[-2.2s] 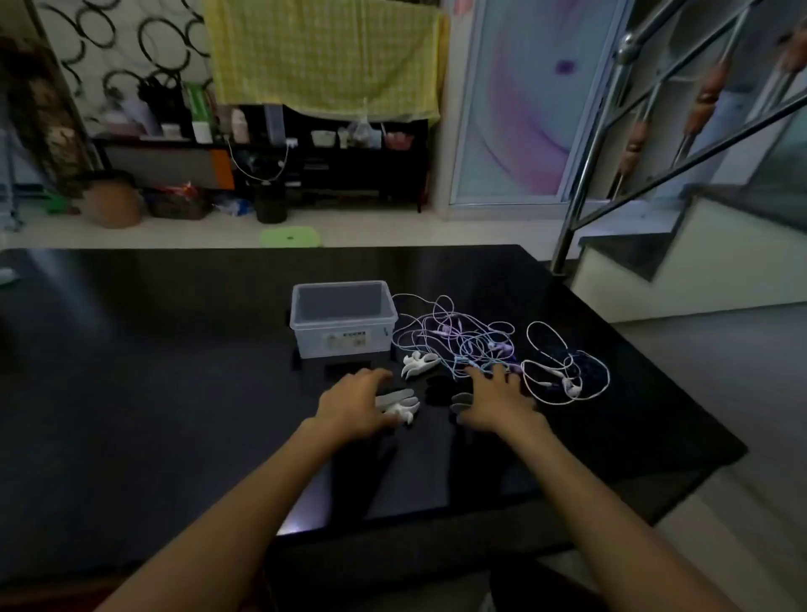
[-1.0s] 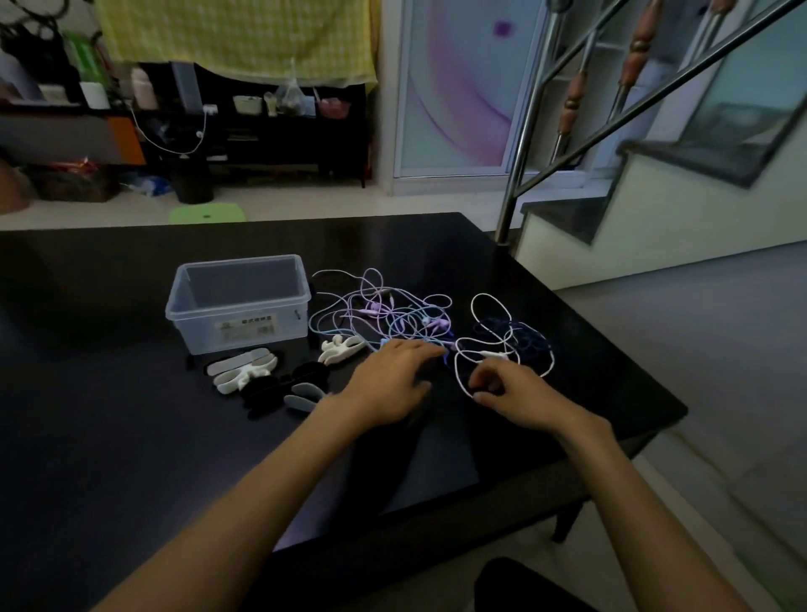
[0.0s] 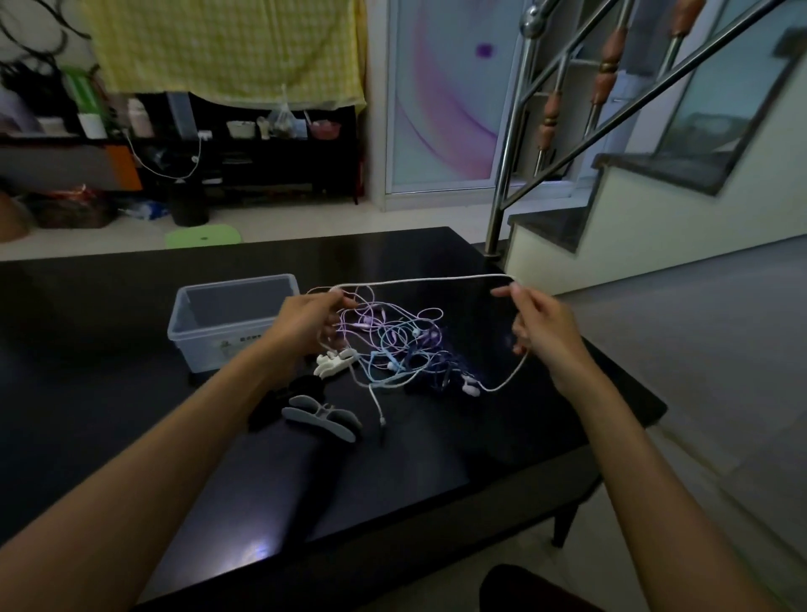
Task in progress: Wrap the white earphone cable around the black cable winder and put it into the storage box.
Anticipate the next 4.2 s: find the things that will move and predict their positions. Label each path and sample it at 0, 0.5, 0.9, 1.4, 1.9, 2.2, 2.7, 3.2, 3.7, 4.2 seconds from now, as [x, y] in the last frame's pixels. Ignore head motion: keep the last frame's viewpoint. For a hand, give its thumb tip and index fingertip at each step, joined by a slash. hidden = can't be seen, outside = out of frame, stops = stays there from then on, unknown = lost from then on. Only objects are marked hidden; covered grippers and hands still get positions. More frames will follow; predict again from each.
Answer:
white earphones: [422, 279] [377, 251] [374, 286] [342, 257] [312, 316] [336, 272] [361, 378] [293, 373] [324, 362] [337, 360]
black cable winder: [265, 414] [265, 414] [265, 414] [265, 414] [265, 414] [265, 414] [265, 414] [265, 414] [226, 362] [195, 321]
dark blue earphones: [438, 371] [418, 397] [413, 394] [363, 400] stops
left hand: [341, 289]/[357, 305] [260, 268]/[260, 270] [391, 374]/[388, 314] [332, 184]/[346, 193] [324, 256]/[334, 266] [307, 332]/[310, 361] [281, 313]/[287, 341] [271, 342]/[272, 375] [269, 389]/[292, 380] [257, 339]/[244, 323]
right hand: [512, 286]/[490, 293] [497, 244]/[492, 293] [401, 245]/[391, 255] [447, 260]/[449, 285] [354, 276]/[343, 293] [467, 132]/[439, 150] [469, 353]/[467, 309] [305, 337]/[298, 363] [330, 324]/[324, 327] [359, 304]/[340, 314]

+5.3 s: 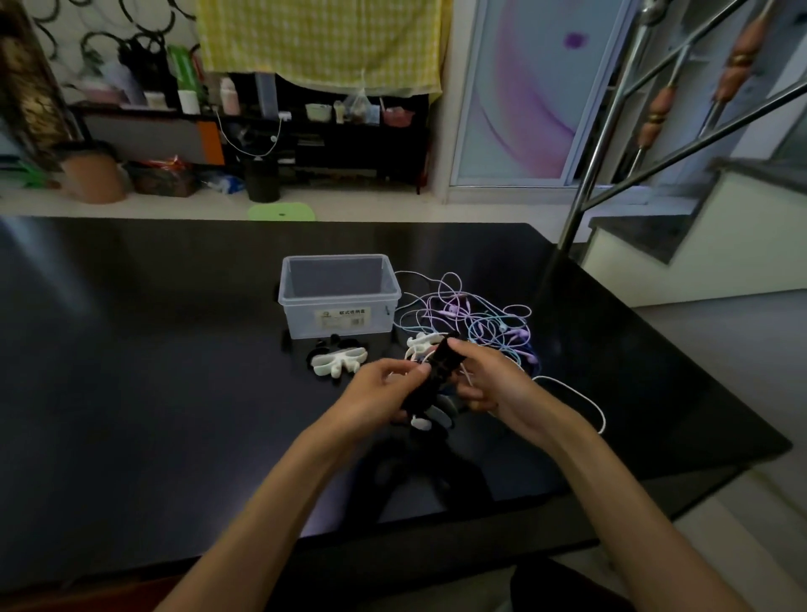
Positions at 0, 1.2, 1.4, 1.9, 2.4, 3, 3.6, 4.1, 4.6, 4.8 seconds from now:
white earphones: [469, 379] [493, 359] [490, 356] [473, 375] [456, 380] [428, 404] [424, 394] [443, 388] [457, 395] [461, 398]
black cable winder: [432, 375] [457, 409] [453, 410] [466, 393] [446, 380] [410, 368] [410, 363] [434, 391] [449, 396] [450, 409]
left hand: [427, 364]/[436, 374] [451, 416]/[458, 398] [448, 414]/[455, 398] [460, 406]/[469, 388] [448, 375]/[455, 354] [409, 361]/[415, 355] [409, 359]/[409, 355] [432, 389]/[428, 377] [449, 401]/[466, 383] [455, 407]/[472, 395]
right hand: [446, 342]/[428, 363] [481, 326]/[465, 321] [479, 319]/[461, 314] [476, 347]/[458, 347] [461, 376]/[451, 376] [426, 412]/[427, 435] [427, 397]/[420, 410] [448, 364]/[436, 357] [467, 376]/[453, 348] [467, 379]/[459, 377]

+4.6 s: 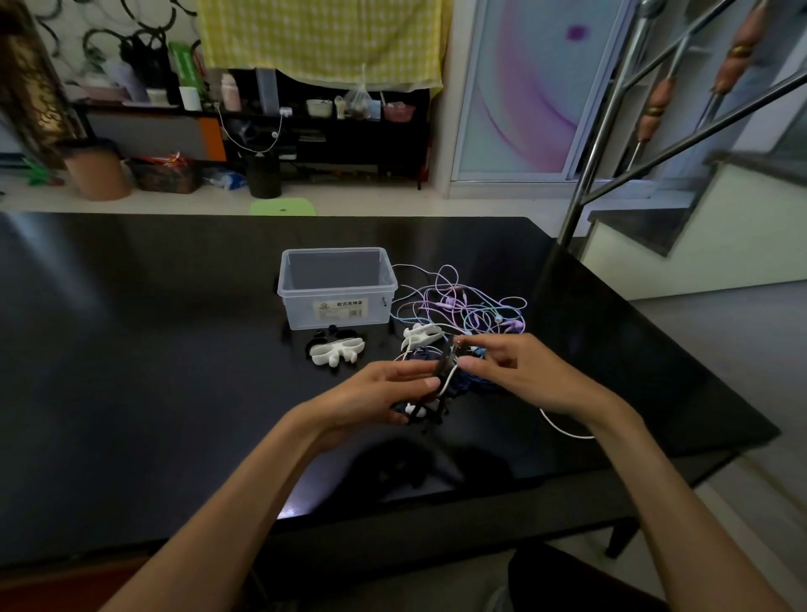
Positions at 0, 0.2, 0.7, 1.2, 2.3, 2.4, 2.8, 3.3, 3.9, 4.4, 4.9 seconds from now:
white earphones: [448, 379] [451, 381] [490, 417] [455, 409] [365, 370] [369, 378] [368, 402] [343, 360] [374, 401] [400, 413] [401, 369]
black cable winder: [440, 380] [441, 392] [462, 440] [440, 431] [344, 388] [355, 399] [361, 417] [329, 344] [366, 411] [391, 426] [402, 375]
left hand: [439, 384]/[456, 367] [445, 389]/[462, 378] [458, 448]/[476, 443] [438, 432]/[453, 426] [349, 385]/[347, 377] [357, 398]/[358, 388] [347, 421]/[372, 401] [329, 346]/[337, 347] [369, 412]/[373, 404] [386, 429]/[410, 431] [397, 371]/[408, 369]
right hand: [457, 360]/[444, 334] [457, 362]/[449, 361] [468, 379]/[470, 372] [426, 358]/[439, 359] [375, 342]/[364, 336] [372, 352]/[361, 346] [378, 385]/[379, 407] [350, 379]/[353, 398] [371, 375]/[370, 369] [407, 372]/[432, 392] [410, 357]/[402, 364]

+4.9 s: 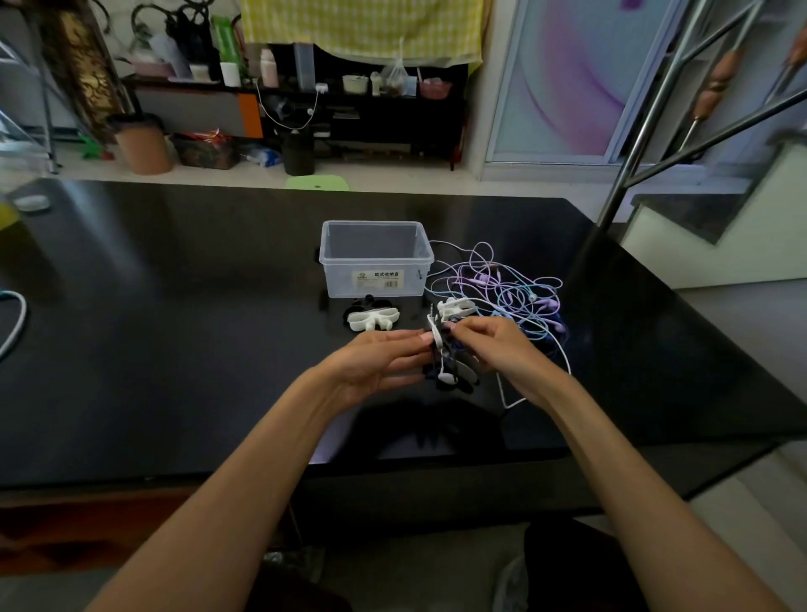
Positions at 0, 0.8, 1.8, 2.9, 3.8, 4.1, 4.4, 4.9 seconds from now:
white earphones: [438, 336] [423, 340] [444, 358] [428, 343] [440, 358] [463, 392] [464, 403] [431, 320]
black cable winder: [439, 341] [423, 343] [430, 374] [425, 339] [435, 362] [455, 399] [462, 411] [428, 316]
left hand: [434, 336]/[445, 335] [420, 339]/[427, 339] [432, 373]/[427, 366] [421, 333]/[430, 339] [435, 358]/[431, 351] [454, 399]/[469, 390] [450, 410]/[481, 405] [427, 317]/[447, 315]
right hand: [447, 325]/[438, 332] [435, 345]/[432, 353] [473, 313]/[458, 316] [443, 355]/[442, 365] [450, 344]/[443, 355] [464, 369]/[468, 364] [486, 375]/[495, 400] [447, 326]/[445, 341]

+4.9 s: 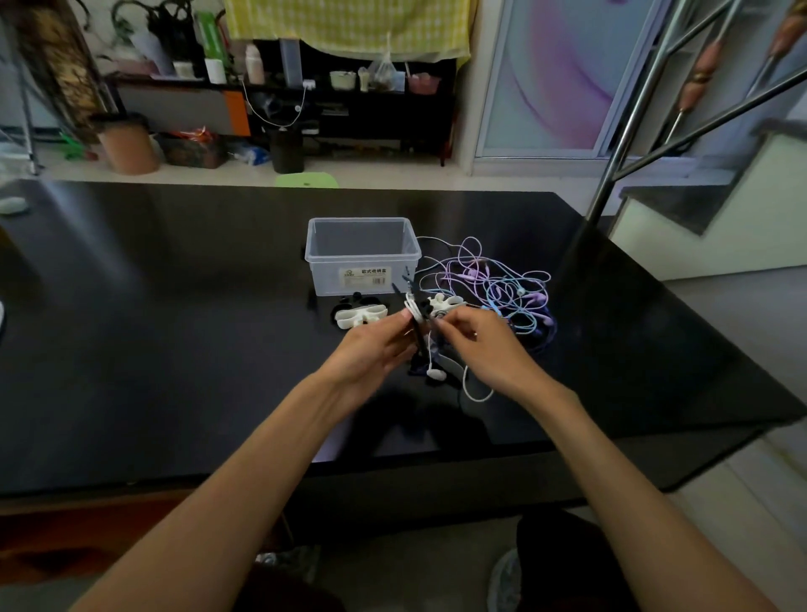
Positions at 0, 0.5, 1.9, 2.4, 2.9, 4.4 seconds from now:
white earphones: [417, 315] [421, 332] [415, 314] [410, 314] [455, 377] [455, 369]
black cable winder: [414, 312] [417, 338] [414, 312] [400, 306] [445, 388] [448, 378]
left hand: [413, 313]/[433, 311] [413, 332]/[414, 327] [417, 314]/[437, 325] [403, 309]/[406, 309] [447, 377]/[463, 372] [444, 371]/[462, 366]
right hand: [433, 322]/[431, 337] [440, 324]/[426, 336] [434, 318]/[430, 315] [439, 326]/[423, 341] [468, 348]/[475, 349] [461, 336]/[469, 329]

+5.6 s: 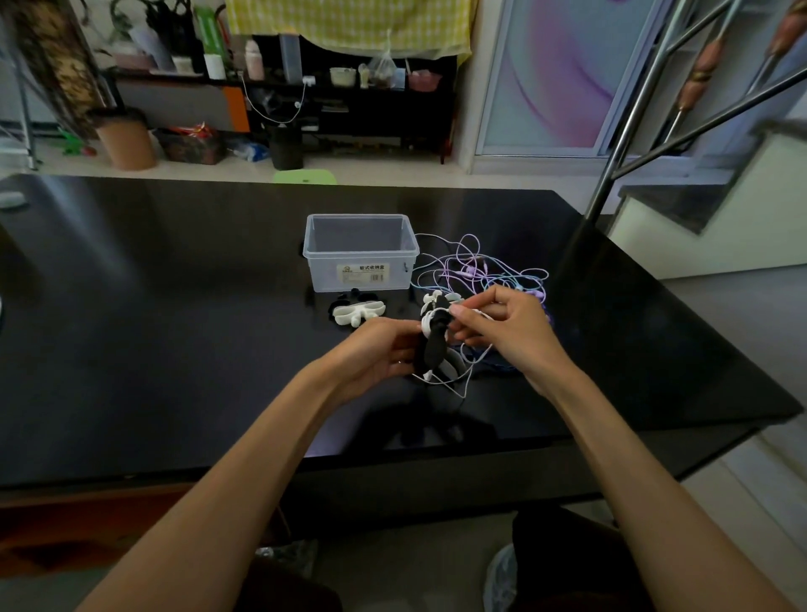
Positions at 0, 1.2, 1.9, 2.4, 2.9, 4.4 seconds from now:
white earphones: [439, 328] [467, 364] [453, 378] [440, 346] [428, 315] [425, 311]
black cable winder: [432, 336] [466, 369] [451, 388] [434, 352] [428, 309] [425, 308]
left hand: [429, 328]/[450, 336] [458, 371]/[468, 362] [453, 398]/[465, 382] [431, 338]/[447, 350] [424, 313]/[425, 295] [420, 301]/[440, 304]
right hand: [453, 309]/[457, 309] [462, 345]/[471, 346] [443, 370]/[456, 364] [448, 331]/[447, 336] [446, 303]/[446, 310] [438, 305]/[437, 309]

